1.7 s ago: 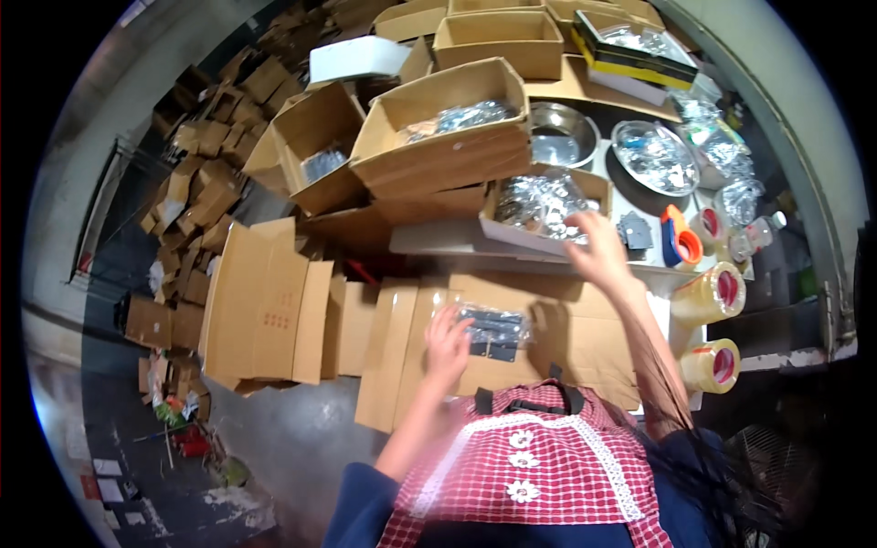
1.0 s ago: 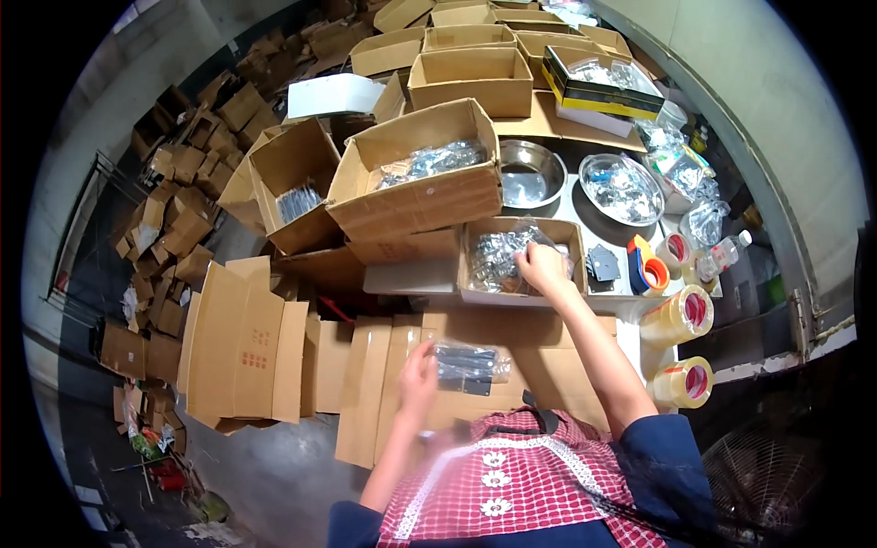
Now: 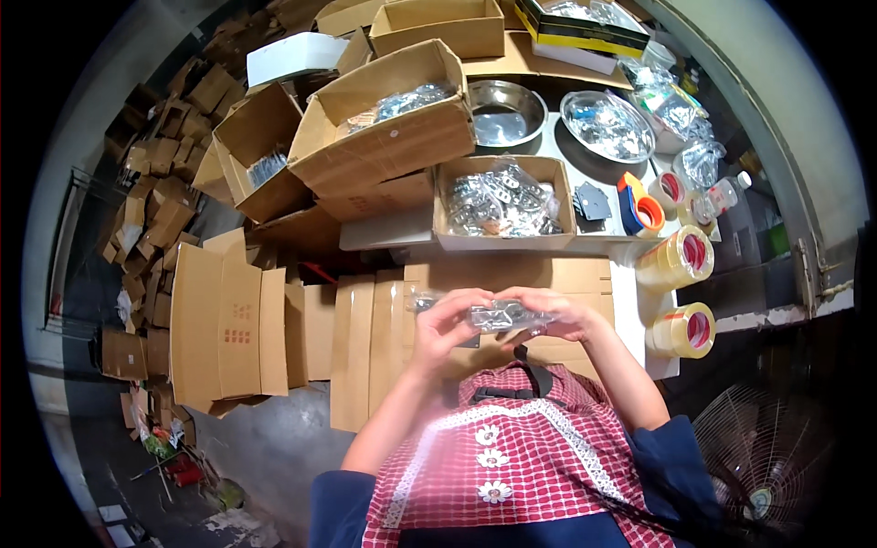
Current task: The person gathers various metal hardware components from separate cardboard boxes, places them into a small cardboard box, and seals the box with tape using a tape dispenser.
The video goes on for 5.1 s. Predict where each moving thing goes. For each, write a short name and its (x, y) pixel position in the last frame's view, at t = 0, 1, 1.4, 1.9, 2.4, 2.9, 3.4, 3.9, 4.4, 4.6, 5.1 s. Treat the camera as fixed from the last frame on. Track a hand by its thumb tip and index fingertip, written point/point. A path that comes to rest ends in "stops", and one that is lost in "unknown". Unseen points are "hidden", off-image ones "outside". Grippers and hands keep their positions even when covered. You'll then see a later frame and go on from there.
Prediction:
clear bag of metal plates: (502, 316) (436, 318) (457, 327) stops
clear bag of silver brackets: hidden hidden (490, 198) (483, 197) (543, 260) (497, 300) (486, 309) (518, 320) stops
small bag of blue parts: hidden hidden hidden hidden hidden hidden hidden (508, 191) (507, 183) (502, 208) (483, 290)
left hand: (478, 329)/(485, 303) (434, 339)/(418, 309) (461, 345)/(443, 305) (465, 348)/(449, 310) stops
right hand: (529, 293)/(497, 298) (459, 338)/(452, 321) (471, 279)/(463, 269) (498, 195)/(506, 191) (575, 238)/(579, 233) (534, 313)/(525, 290) (511, 321)/(506, 294) (530, 263)/(523, 247) (498, 214)/(508, 209) (521, 196)/(518, 196) (503, 265)/(485, 265)

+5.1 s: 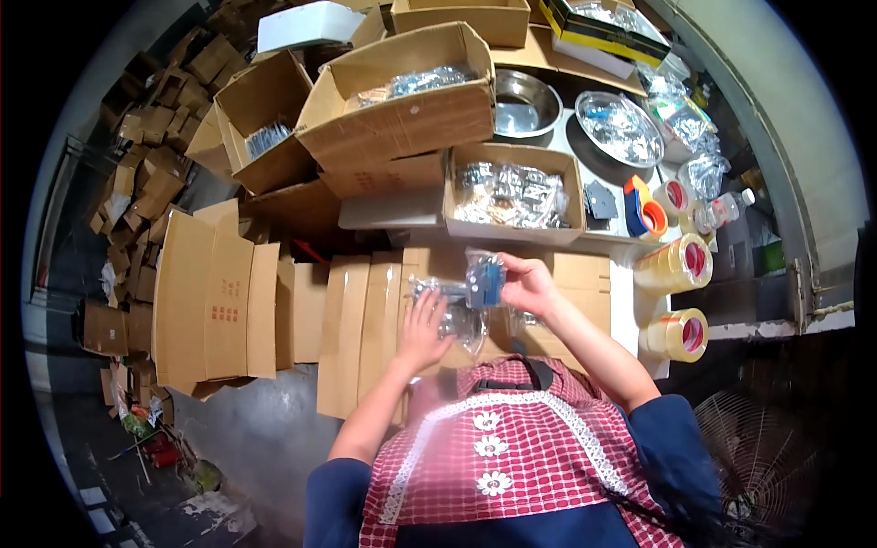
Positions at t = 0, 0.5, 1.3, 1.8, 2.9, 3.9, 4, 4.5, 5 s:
clear bag of silver brackets: (522, 318) (522, 318) (522, 318) (522, 318) (543, 304) (522, 306) stops
small bag of blue parts: (484, 279) (504, 294) (492, 309) stops
clear bag of silver brackets: (521, 189) (521, 189) (521, 189) (521, 189) (521, 189) (516, 190) (518, 189) (573, 267) (552, 302)
right hand: (506, 255)/(487, 254) (530, 294)/(529, 297) (507, 330)/(487, 302) (516, 324)/(505, 305) (547, 316)/(548, 291) (514, 194)/(518, 179) (519, 181)/(524, 172) (575, 251)/(564, 247) (560, 319)/(559, 283)

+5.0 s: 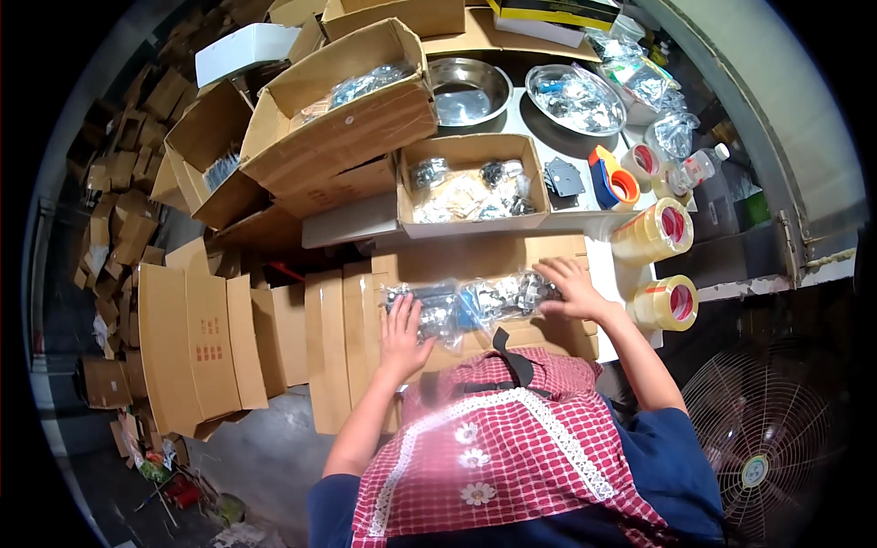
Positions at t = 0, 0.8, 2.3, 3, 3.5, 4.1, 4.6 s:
clear bag of silver brackets: (533, 288) (527, 291) (556, 291) (556, 291) (556, 291) (527, 289) (529, 292)
left hand: (432, 338)/(417, 303) (433, 339)/(418, 302) (434, 338)/(416, 300) (436, 335)/(412, 295) (437, 323)/(413, 288) (478, 332)/(491, 278) (493, 321)/(488, 276)
right hand: (544, 305)/(537, 268) (561, 303)/(540, 278) (498, 309)/(479, 276) (497, 316)/(486, 279) (503, 312)/(488, 280) (553, 300)/(543, 270) (550, 298)/(539, 279)

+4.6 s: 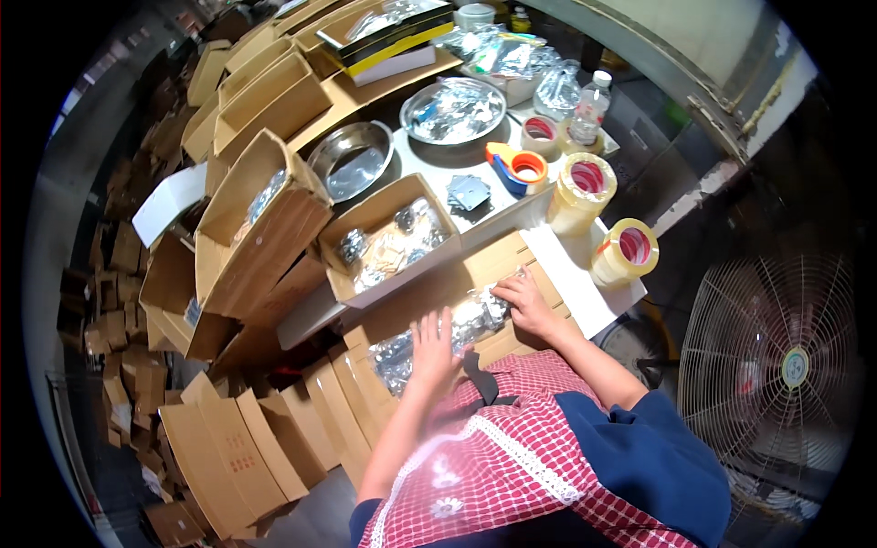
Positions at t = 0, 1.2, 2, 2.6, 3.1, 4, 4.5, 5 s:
small white-sided cardboard box: (389, 240) (426, 321) (429, 344) (422, 355) (428, 305) (408, 251) (193, 207) (165, 304)
clear bag of silver brackets: (488, 307) (510, 291) stops
small bag of copper-colored pins: (388, 252) (431, 322) hidden hidden hidden hidden hidden hidden
small bag of gray screws: hidden hidden hidden hidden hidden (471, 330) (482, 336) (490, 337)
left hand: (469, 347)/(445, 310) (361, 363)/(360, 346) (396, 395)/(378, 363) (384, 392)/(348, 352) (398, 360)/(343, 319) (350, 282)/(360, 269) (156, 280)/(183, 253) (166, 332)/(181, 333)
right hand: (513, 302)/(493, 291) (494, 323)/(504, 306) (418, 350)/(423, 299) (409, 381)/(419, 295) (412, 352)/(397, 336) (498, 344)/(495, 331) (498, 341)/(497, 330) (509, 350)/(508, 335)

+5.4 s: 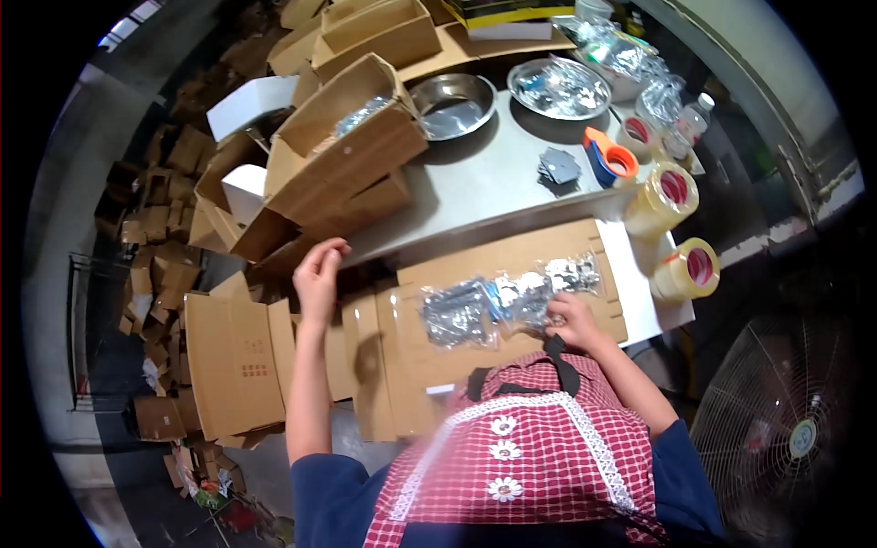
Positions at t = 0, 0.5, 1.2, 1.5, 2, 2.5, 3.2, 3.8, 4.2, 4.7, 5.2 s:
small bag of copper-colored pins: hidden hidden (585, 304) (596, 293) (594, 292) (565, 312) (484, 336) (446, 306) (452, 309) (461, 306) (464, 305)
small bag of gray screws: (529, 314) (509, 312) (542, 328) (548, 325) (538, 319) (531, 315) stops
small white packet: hidden hidden hidden hidden hidden hidden hidden hidden (525, 279) (513, 269) (575, 262)
left hand: (334, 252)/(341, 245) (491, 334)/(487, 285) (517, 330)/(514, 304) (550, 338)/(546, 306) (553, 349)/(548, 333) (474, 323)/(477, 309) (488, 333)/(484, 325) (435, 322)/(440, 308) (455, 314)/(458, 301) (459, 317)/(454, 303) (469, 327)/(461, 300)
right hand: (550, 328)/(554, 317) (531, 315)/(517, 302) (591, 309)/(583, 278) (598, 302)/(593, 268) (586, 292)/(595, 271) (572, 309)/(570, 273) (500, 320)/(483, 295) (496, 310)/(486, 307) (529, 285)/(518, 279) (512, 274)/(513, 261) (575, 265)/(578, 251)

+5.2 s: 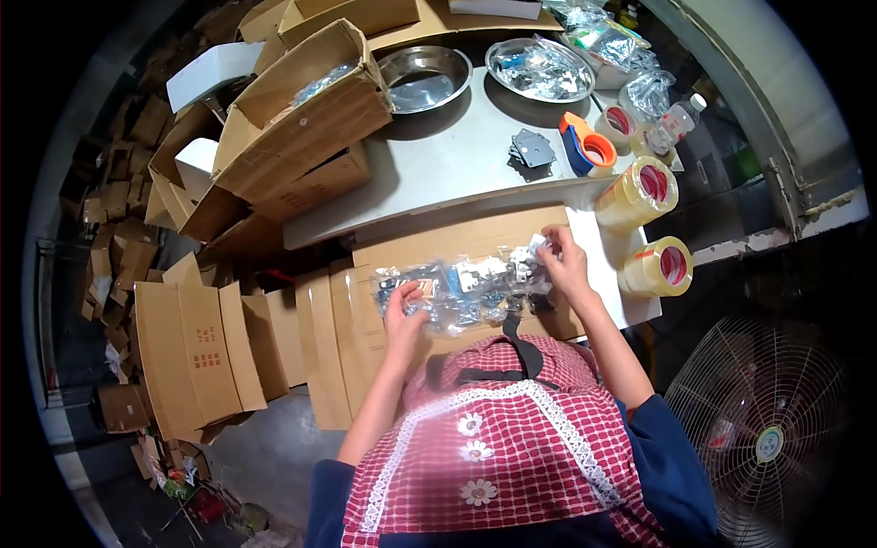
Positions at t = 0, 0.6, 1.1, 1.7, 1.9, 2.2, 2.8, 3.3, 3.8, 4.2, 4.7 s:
small white packet: (537, 247) (510, 252) (568, 229) hidden hidden hidden hidden hidden hidden hidden hidden
left hand: (424, 313)/(416, 284) (423, 318)/(418, 296) (415, 307)/(403, 287) (440, 299)/(435, 278) (441, 303)/(433, 280) (443, 307)/(436, 283) (441, 308)/(436, 287) (443, 308)/(439, 288) (443, 310)/(438, 291) (444, 311)/(440, 293) (447, 298)/(454, 282)
right hand: (538, 250)/(542, 236) (509, 247)/(509, 240) (574, 229)/(570, 219) (557, 281)/(556, 273) (556, 281)/(549, 273) (562, 285)/(553, 271) (547, 314)/(547, 305) (555, 278)/(560, 279) (534, 311)/(553, 313) (545, 313)/(552, 311) (531, 291)/(537, 301)

